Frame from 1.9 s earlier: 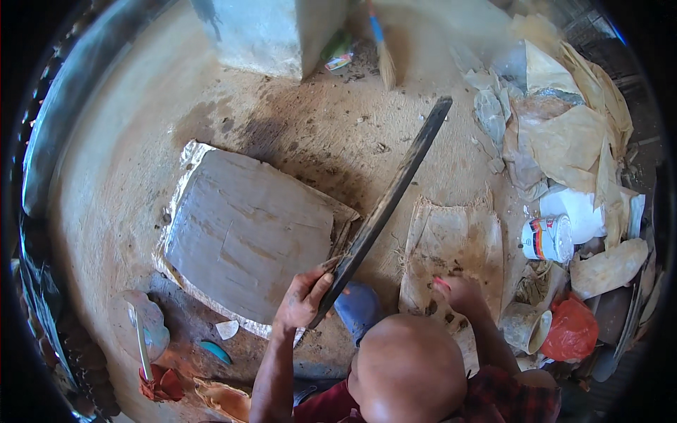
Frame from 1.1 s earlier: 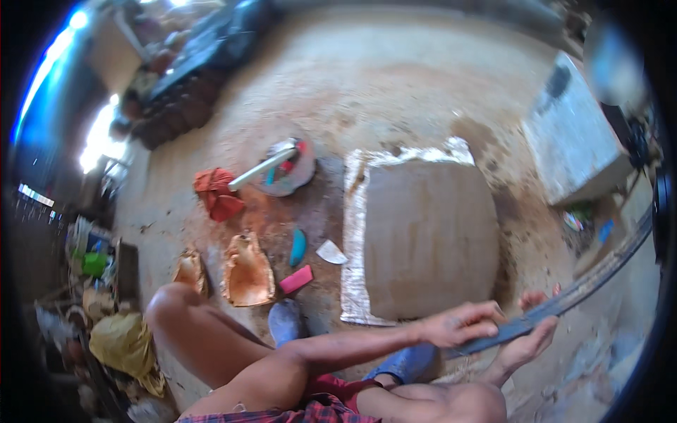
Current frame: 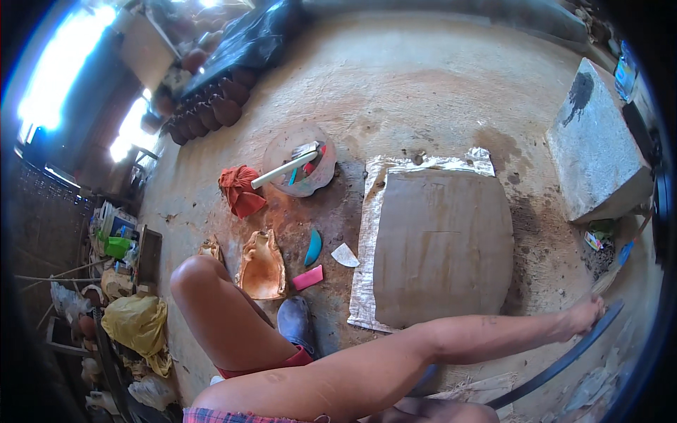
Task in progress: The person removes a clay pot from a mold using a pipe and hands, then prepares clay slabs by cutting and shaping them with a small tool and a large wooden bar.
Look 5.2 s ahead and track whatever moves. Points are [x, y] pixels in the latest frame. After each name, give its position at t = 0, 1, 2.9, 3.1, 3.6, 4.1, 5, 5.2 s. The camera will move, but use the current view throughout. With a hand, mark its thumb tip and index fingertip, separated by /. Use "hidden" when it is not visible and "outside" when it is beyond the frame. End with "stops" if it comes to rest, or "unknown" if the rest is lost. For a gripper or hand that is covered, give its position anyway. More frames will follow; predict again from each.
long dark wooden bar: [559, 365] [461, 265] [432, 197] [433, 197] [440, 200] [440, 205] [444, 199] [444, 199]
left hand: [599, 314]/[602, 315] [351, 230]/[387, 199] [362, 205]/[370, 192] [364, 206]/[369, 192] [364, 207]/[374, 196] [368, 203]/[376, 194] stops
right hand: [520, 378]/[532, 379] [506, 296]/[515, 270] [521, 195]/[510, 188] [520, 194]/[510, 188] [527, 201]/[516, 195] [527, 216]/[516, 205] [520, 207]/[517, 203] [521, 207]/[519, 203]

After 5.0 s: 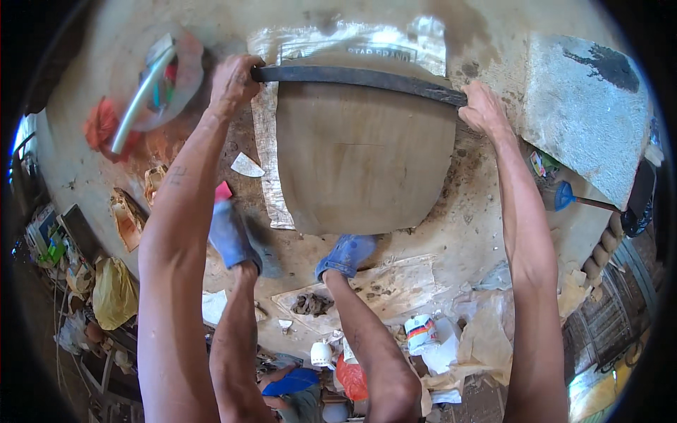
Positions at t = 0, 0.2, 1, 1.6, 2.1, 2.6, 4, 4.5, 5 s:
long dark wooden bar: [362, 77] [362, 78] [360, 170] [350, 230] [345, 235] [348, 241] [481, 195] [444, 210] [444, 210]
pink plastic scraper: [222, 192] [222, 192] [222, 192] [222, 192] [222, 192] [222, 192] [212, 196] [234, 202] [392, 125]
left hand: [251, 80]/[261, 66] [250, 83]/[261, 68] [261, 169]/[269, 157] [266, 220]/[273, 210] [268, 224]/[274, 212] [273, 239]/[278, 228] [223, 204]/[204, 186] [231, 213]/[230, 209] [311, 280]/[305, 254]
right hand: [468, 108]/[466, 96] [470, 110]/[468, 97] [457, 184]/[456, 173] [429, 242]/[429, 230] [419, 252]/[422, 239] [426, 249]/[427, 234] [436, 268]/[442, 267] [379, 258]/[393, 249] [383, 114]/[384, 118]

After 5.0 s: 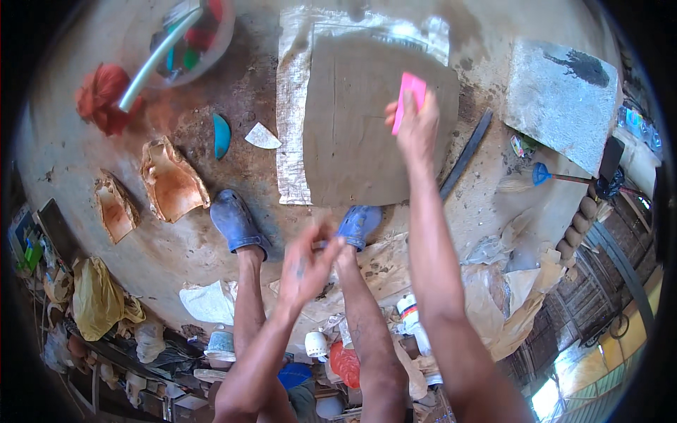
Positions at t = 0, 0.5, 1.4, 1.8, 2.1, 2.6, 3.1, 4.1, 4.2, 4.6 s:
pink plastic scraper: [409, 100] [403, 56] [396, 102] [389, 154] [389, 180] [379, 205] [325, 122] [373, 127] [387, 129] [434, 138]
left hand: [341, 242]/[329, 219] [361, 315]/[352, 296] [356, 303]/[345, 283] [355, 305]/[346, 288] [356, 305]/[346, 289] [352, 303]/[341, 282] [358, 295]/[348, 287] [361, 297]/[350, 275] [361, 298]/[351, 276] [362, 303]/[352, 280]
right hand: [406, 90]/[403, 95] [398, 45]/[398, 49] [389, 92]/[395, 102] [383, 147]/[388, 156] [380, 178]/[387, 182] [375, 204]/[380, 203] [324, 125]/[330, 118] [380, 130]/[381, 125] [397, 132]/[397, 127] [444, 141]/[446, 135]

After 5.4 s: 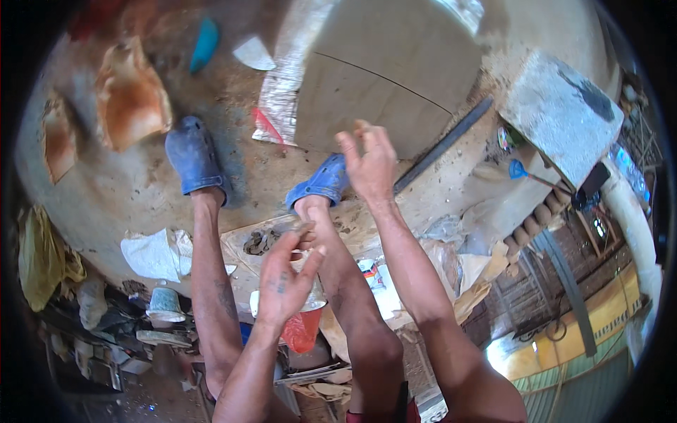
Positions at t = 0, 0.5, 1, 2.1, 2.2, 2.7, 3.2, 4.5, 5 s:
pink plastic scraper: [269, 127] [246, 136] stops
tapered clay slab piece: [405, 123] [399, 126] [403, 129] [203, 225] [186, 220] [140, 271] [128, 192] [157, 95] [160, 92]
left hand: [322, 252]/[312, 226] [323, 260]/[313, 235] [324, 252]/[315, 229] [112, 217]/[157, 171] [98, 226]/[142, 178] [98, 230]/[133, 201] [66, 177]/[110, 194] [120, 120]/[111, 120] [128, 122]/[117, 119]
right hand: [343, 136]/[359, 124] [433, 123]/[447, 127] [429, 139]/[432, 138] [235, 211]/[249, 187] [207, 211]/[226, 188] [116, 262]/[65, 226] [126, 214]/[126, 188] [170, 121]/[193, 88] [168, 124]/[187, 86]

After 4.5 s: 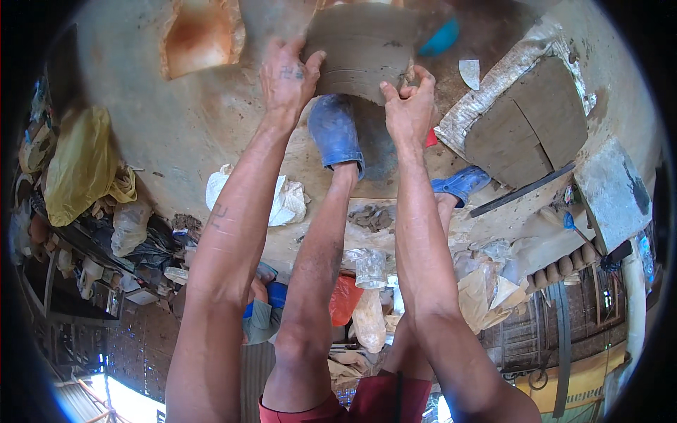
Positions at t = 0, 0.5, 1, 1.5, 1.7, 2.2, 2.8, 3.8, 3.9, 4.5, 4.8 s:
left hand: [323, 53]/[302, 46] [332, 60]/[315, 49] [313, 34]/[300, 14] [330, 51]/[313, 42] [336, 49]/[320, 44] [332, 38]/[321, 28] [335, 32]/[330, 1] [350, 30]/outside [350, 31]/outside [366, 35]/outside [441, 155]/[430, 125]
right hand: [385, 86]/[416, 71] [380, 87]/[412, 65] [406, 49]/[434, 40] [390, 44]/[412, 34] [393, 46]/[415, 37] [396, 37]/[418, 27] [398, 42]/[414, 37] [381, 26]/outside [379, 26]/[413, 0] [428, 55]/[469, 39] [499, 171]/[505, 173]

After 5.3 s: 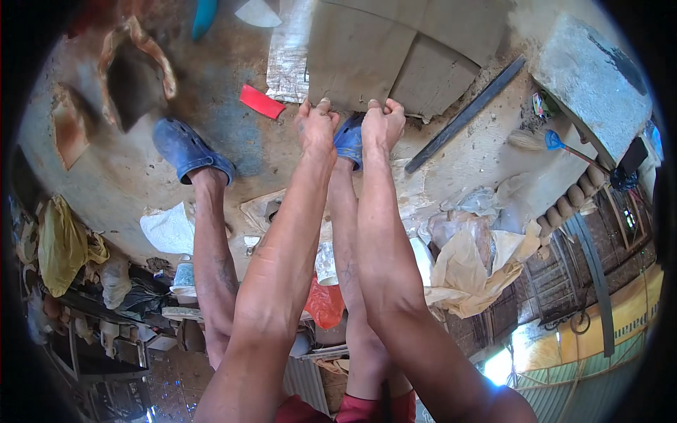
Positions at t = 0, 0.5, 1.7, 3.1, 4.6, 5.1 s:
rectangular clay slab piece: [357, 59] [355, 62] [148, 325] [58, 218] [72, 129] [75, 121]
left hand: [328, 99]/[313, 95] [334, 92]/[323, 89] [141, 256]/[215, 230] [49, 237]/[60, 209] [66, 146]/[53, 141] [62, 131]/[43, 124]
right hand: [372, 98]/[386, 101] [381, 92]/[388, 96] [175, 406]/[171, 396] [60, 221]/[65, 191] [75, 122]/[82, 107] [75, 114]/[70, 87]

